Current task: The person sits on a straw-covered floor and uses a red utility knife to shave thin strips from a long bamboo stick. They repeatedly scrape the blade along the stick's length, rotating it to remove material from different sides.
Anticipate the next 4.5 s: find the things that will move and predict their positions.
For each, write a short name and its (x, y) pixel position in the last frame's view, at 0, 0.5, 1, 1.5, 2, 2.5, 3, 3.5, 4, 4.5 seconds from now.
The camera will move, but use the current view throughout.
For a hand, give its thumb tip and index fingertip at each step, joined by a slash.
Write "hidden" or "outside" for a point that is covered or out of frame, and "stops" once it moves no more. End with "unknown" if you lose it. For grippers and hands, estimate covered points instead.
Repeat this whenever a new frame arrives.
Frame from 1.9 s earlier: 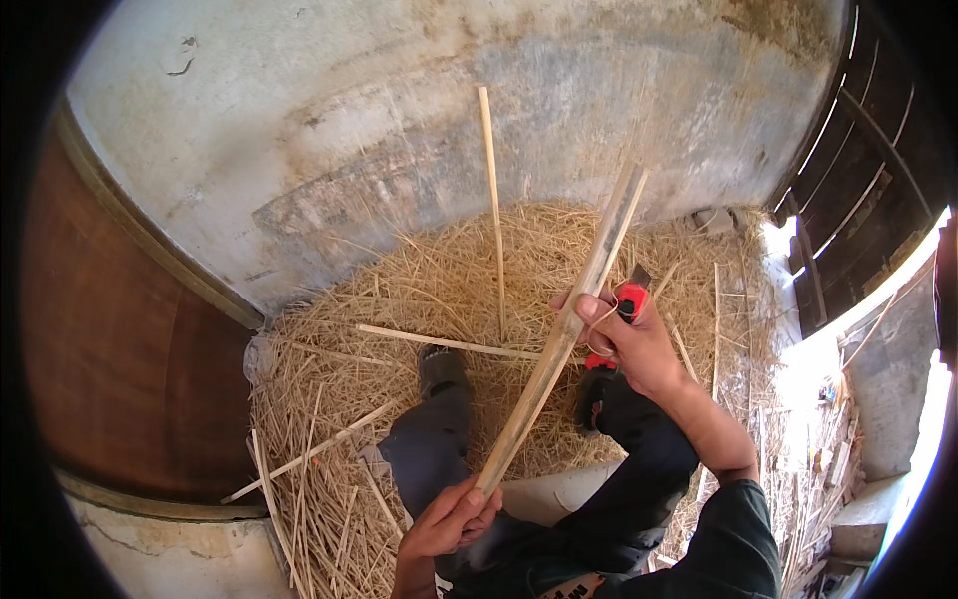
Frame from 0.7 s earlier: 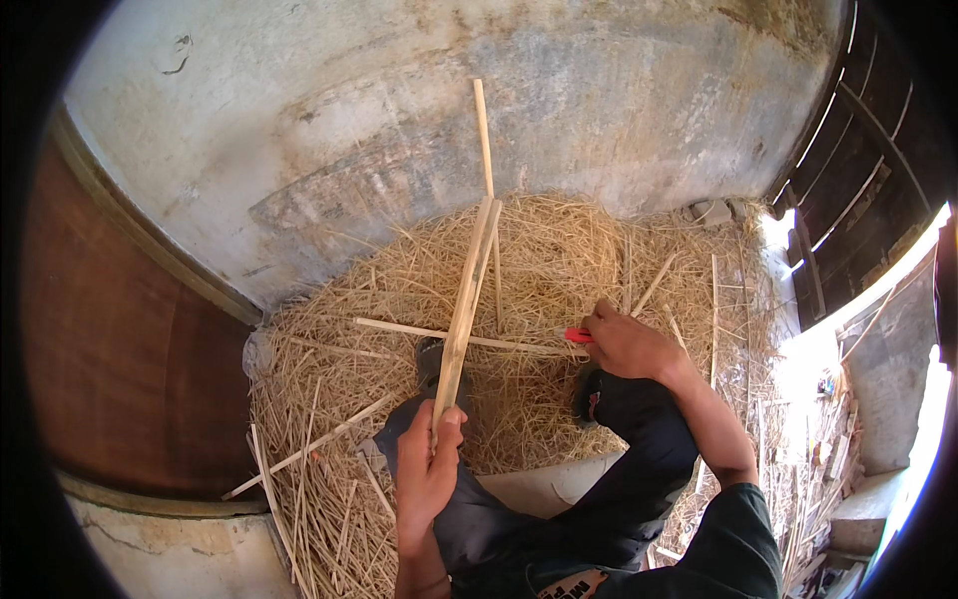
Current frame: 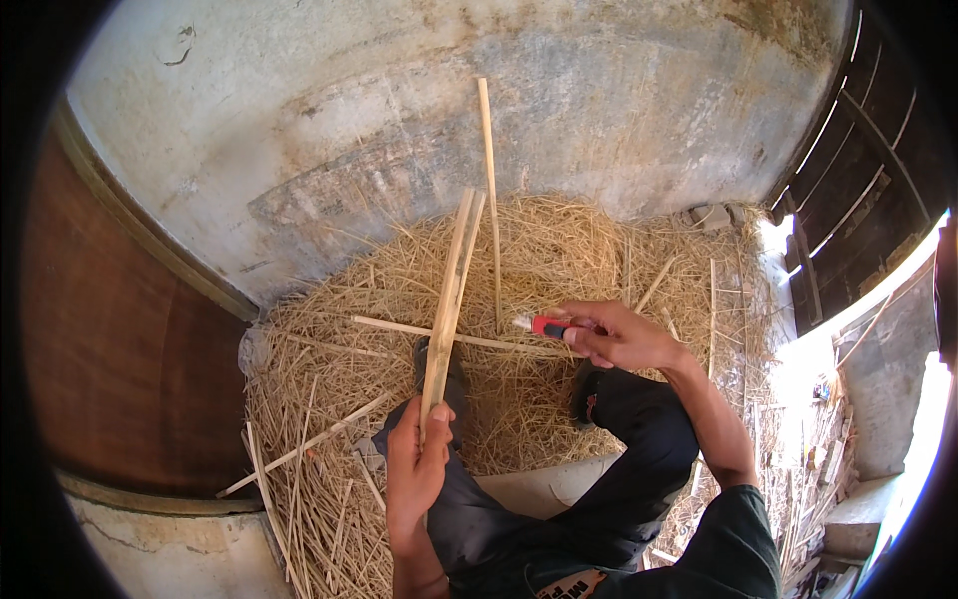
long bamboo stick: (448, 311) (447, 314) (473, 290) (408, 279) (528, 311) (557, 333) (555, 333) (552, 338) (547, 366) (549, 345)
red utility knife: (555, 328) (560, 336) (551, 367) (564, 357) (600, 298) (584, 379) (573, 388) (568, 390) (634, 339) (560, 395)
left hand: (438, 406)/(450, 418) (454, 410)/(448, 412) (519, 396)/(470, 381) (465, 382)/(429, 377) (489, 392)/(505, 413) (495, 415)/(515, 446) (515, 419)/(511, 436) (515, 423)/(508, 434) (502, 442)/(506, 461) (514, 423)/(513, 438)
right hand: (569, 336)/(560, 330) (569, 347)/(549, 317) (567, 375)/(531, 345) (578, 364)/(548, 332) (598, 318)/(595, 296) (567, 396)/(579, 362) (556, 404)/(567, 370) (556, 399)/(569, 370) (621, 343)/(626, 323) (551, 407)/(558, 377)

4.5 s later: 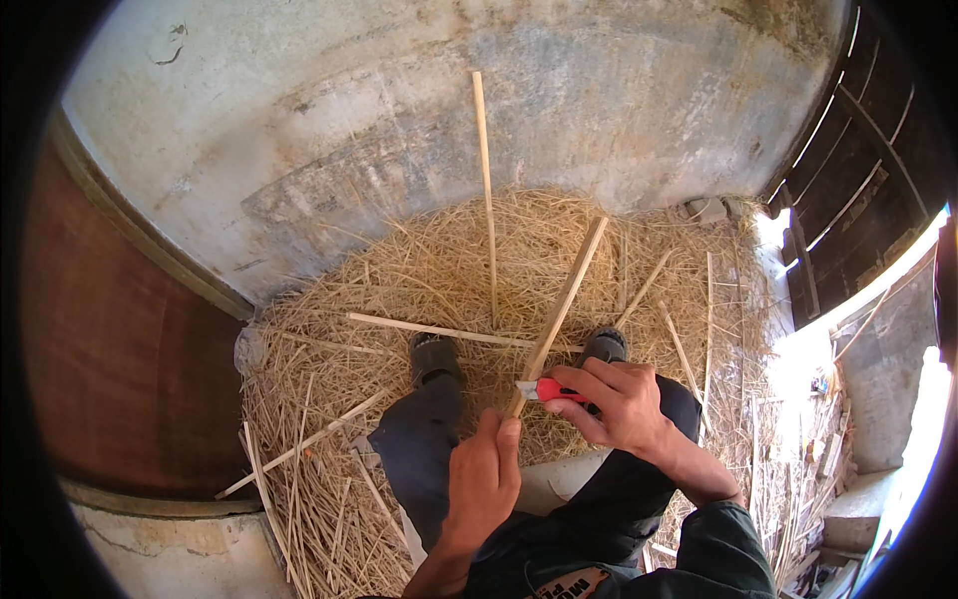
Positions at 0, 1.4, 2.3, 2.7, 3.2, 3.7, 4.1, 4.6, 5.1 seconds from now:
long bamboo stick: (546, 340) (527, 341) (547, 346) (551, 382) (544, 360) (545, 344) (542, 348) (539, 357) (538, 357)
red utility knife: (558, 391) (564, 393) (556, 401) (640, 304) (580, 382) (550, 408) (555, 400) stops
left hand: (511, 420)/(511, 435) (505, 419)/(496, 423) (523, 422)/(507, 427) (522, 448)/(506, 457) (500, 434)/(505, 458) (522, 423)/(510, 429) (519, 424)/(508, 434) (512, 431)/(503, 442) (511, 437)/(504, 447)
right hand: (549, 404)/(556, 372) (553, 404)/(560, 378) (546, 411)/(553, 387) (618, 328)/(628, 312) (563, 395)/(572, 372) (539, 420)/(549, 393) (543, 412)/(554, 385) (544, 407)/(556, 383) (563, 388)/(572, 368)

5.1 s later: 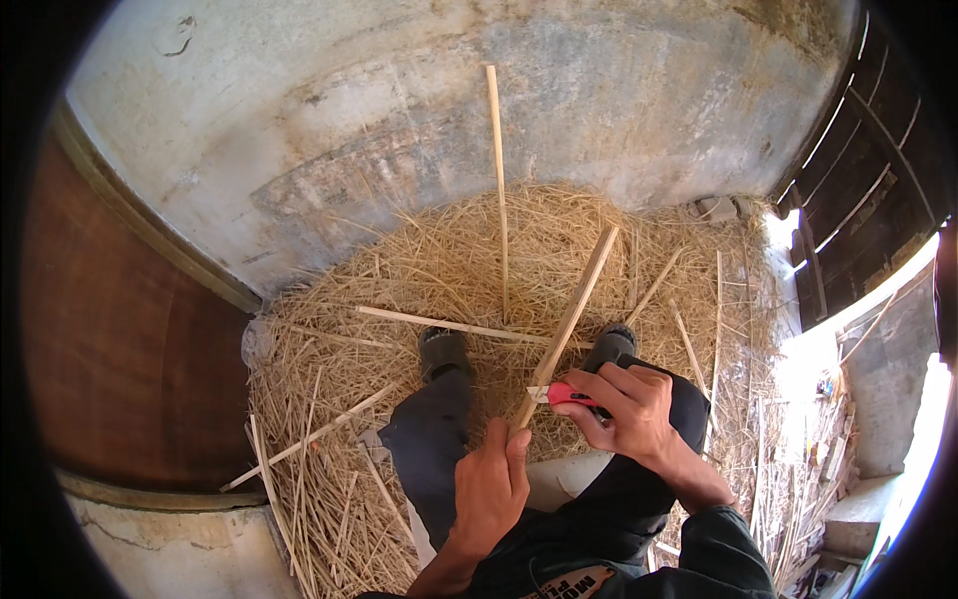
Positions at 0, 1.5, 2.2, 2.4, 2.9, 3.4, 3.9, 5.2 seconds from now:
long bamboo stick: (552, 353) (594, 367) (572, 333) (565, 330) (561, 345) (541, 347) (568, 351) (558, 359)
red utility knife: (569, 395) (639, 343) (573, 402) (567, 398) (581, 381) (624, 369) (580, 397) (601, 397)
left hand: (524, 434)/(516, 444) (549, 438)/(551, 455) (541, 417)/(532, 421) (540, 411)/(531, 417) (534, 420)/(522, 430) (514, 426)/(507, 439) (541, 424)/(526, 426) (531, 430)/(517, 438)
right hand: (577, 385)/(587, 365) (596, 367)/(598, 327) (559, 418)/(569, 384) (556, 412)/(566, 383) (582, 372)/(595, 354) (607, 376)/(612, 353) (566, 413)/(583, 383) (588, 403)/(597, 379)

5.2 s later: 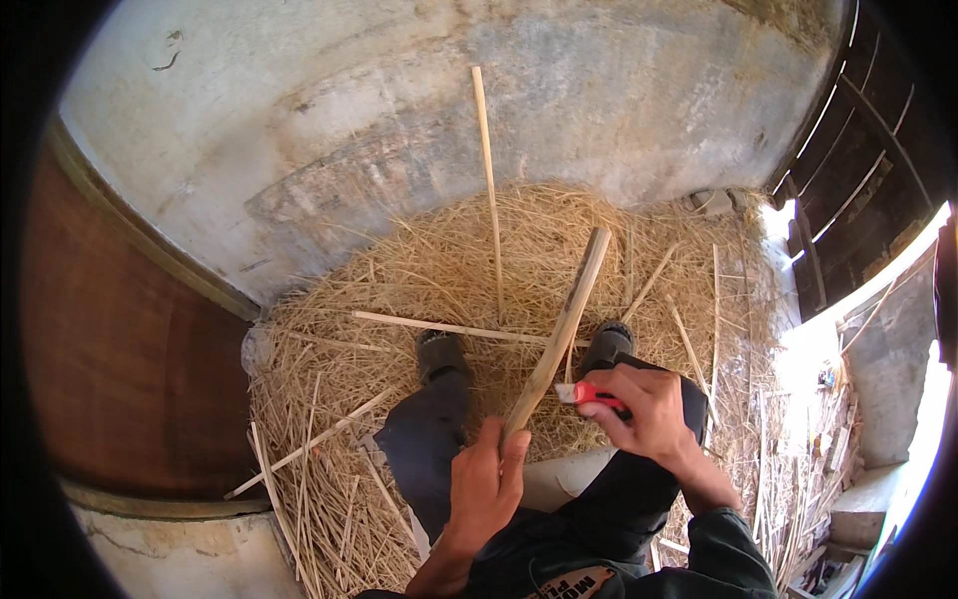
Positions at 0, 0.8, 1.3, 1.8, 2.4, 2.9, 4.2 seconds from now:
long bamboo stick: (551, 359) (573, 386) (545, 387) (552, 373) (546, 375) (550, 399) (547, 380)
red utility knife: (594, 397) (629, 355) (679, 273) (577, 400) (578, 388) (633, 308) (573, 401)
left hand: (525, 431)/(512, 439) (533, 458)/(524, 467) (511, 458)/(506, 468) (528, 435)/(517, 445) (520, 439)/(509, 448) (517, 465)/(506, 473) (512, 442)/(515, 461)
right hand: (581, 403)/(591, 379) (608, 369)/(623, 341) (666, 274)/(670, 262) (563, 414)/(572, 386) (567, 400)/(576, 375) (626, 307)/(635, 289) (560, 416)/(570, 389)

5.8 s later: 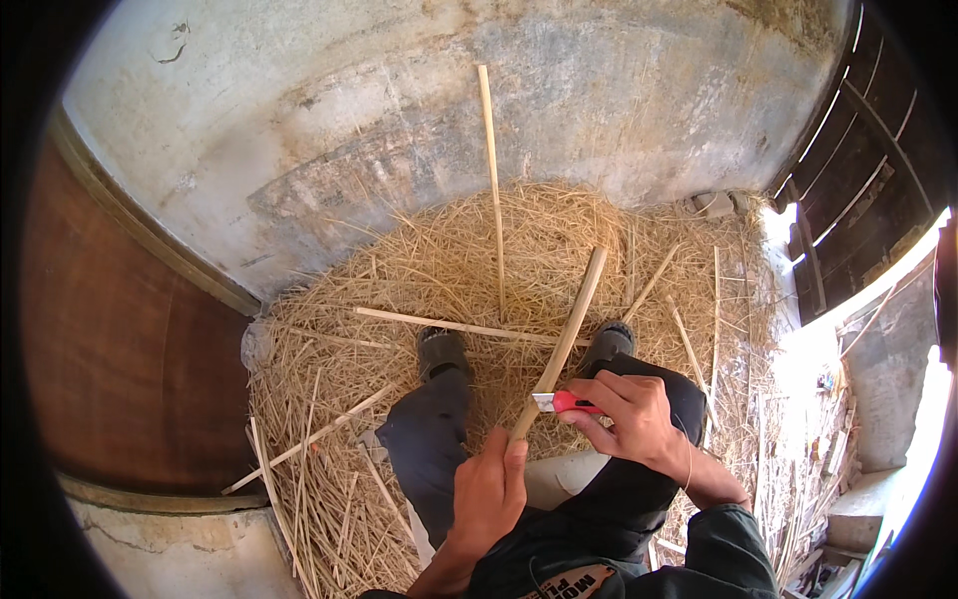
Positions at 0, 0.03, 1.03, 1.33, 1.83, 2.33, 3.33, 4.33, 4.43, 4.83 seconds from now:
long bamboo stick: (548, 377) (548, 377) (535, 400) (516, 382) (551, 374) (557, 373) (556, 410) (552, 379) stops
red utility knife: (573, 403) (573, 403) (700, 231) (693, 372) (703, 341) (592, 400) (688, 291) (580, 406) stops
left hand: (519, 440)/(512, 455) (519, 440)/(512, 455) (503, 464)/(501, 475) (487, 451)/(490, 466) (521, 435)/(512, 453) (532, 438)/(517, 446) (522, 467)/(510, 476) (530, 440)/(512, 444) (530, 441)/(511, 446) (524, 446)/(507, 452)
right hand: (562, 417)/(571, 391) (561, 417)/(570, 391) (699, 231)/(693, 231) (708, 356)/(707, 359) (709, 326)/(695, 327) (575, 415)/(586, 386) (675, 301)/(678, 288) (567, 419)/(578, 391) stops

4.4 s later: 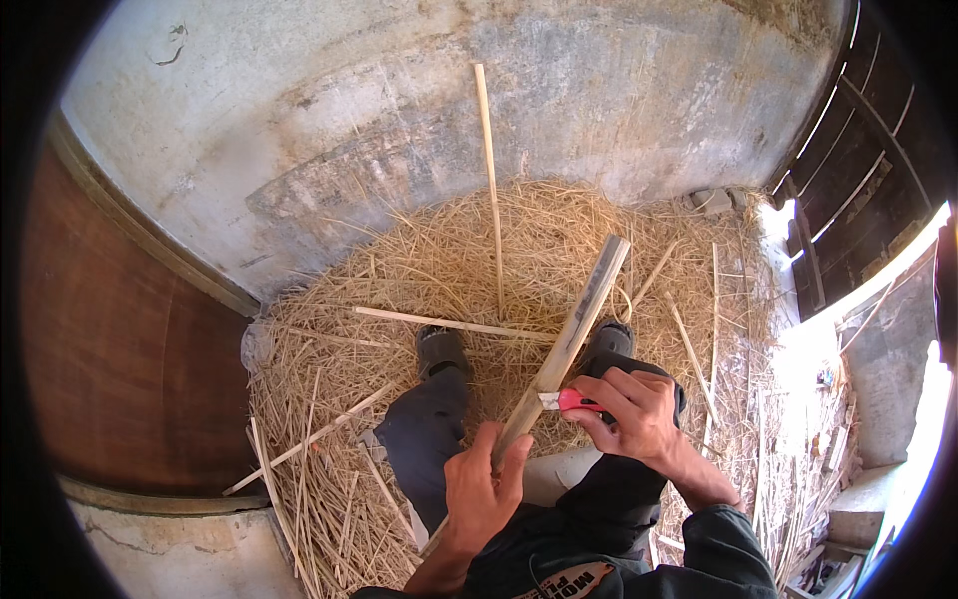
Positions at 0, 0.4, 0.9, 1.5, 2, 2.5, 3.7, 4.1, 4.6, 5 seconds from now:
long bamboo stick: (549, 374) (544, 380) (520, 391) (545, 383) (542, 388) (534, 417) (541, 389) (538, 394) (530, 417) (522, 381)
red utility knife: (578, 401) (573, 404) (697, 293) (572, 404) (587, 386) (677, 298) (586, 383) (605, 353) (682, 268) (638, 307)
left hand: (529, 437)/(510, 442) (522, 443)/(505, 448) (499, 457)/(487, 465) (524, 441)/(510, 446) (523, 446)/(506, 453) (512, 474)/(497, 480) (523, 447)/(503, 454) (517, 458)/(497, 463) (508, 475)/(491, 479) (505, 444)/(494, 445)
right hand: (565, 414)/(576, 386) (562, 417)/(574, 388) (681, 292)/(686, 282) (556, 417)/(566, 391) (573, 397)/(584, 374) (659, 301)/(665, 286) (568, 394)/(580, 371) (588, 364)/(601, 342) (668, 270)/(674, 262) (623, 317)/(631, 302)

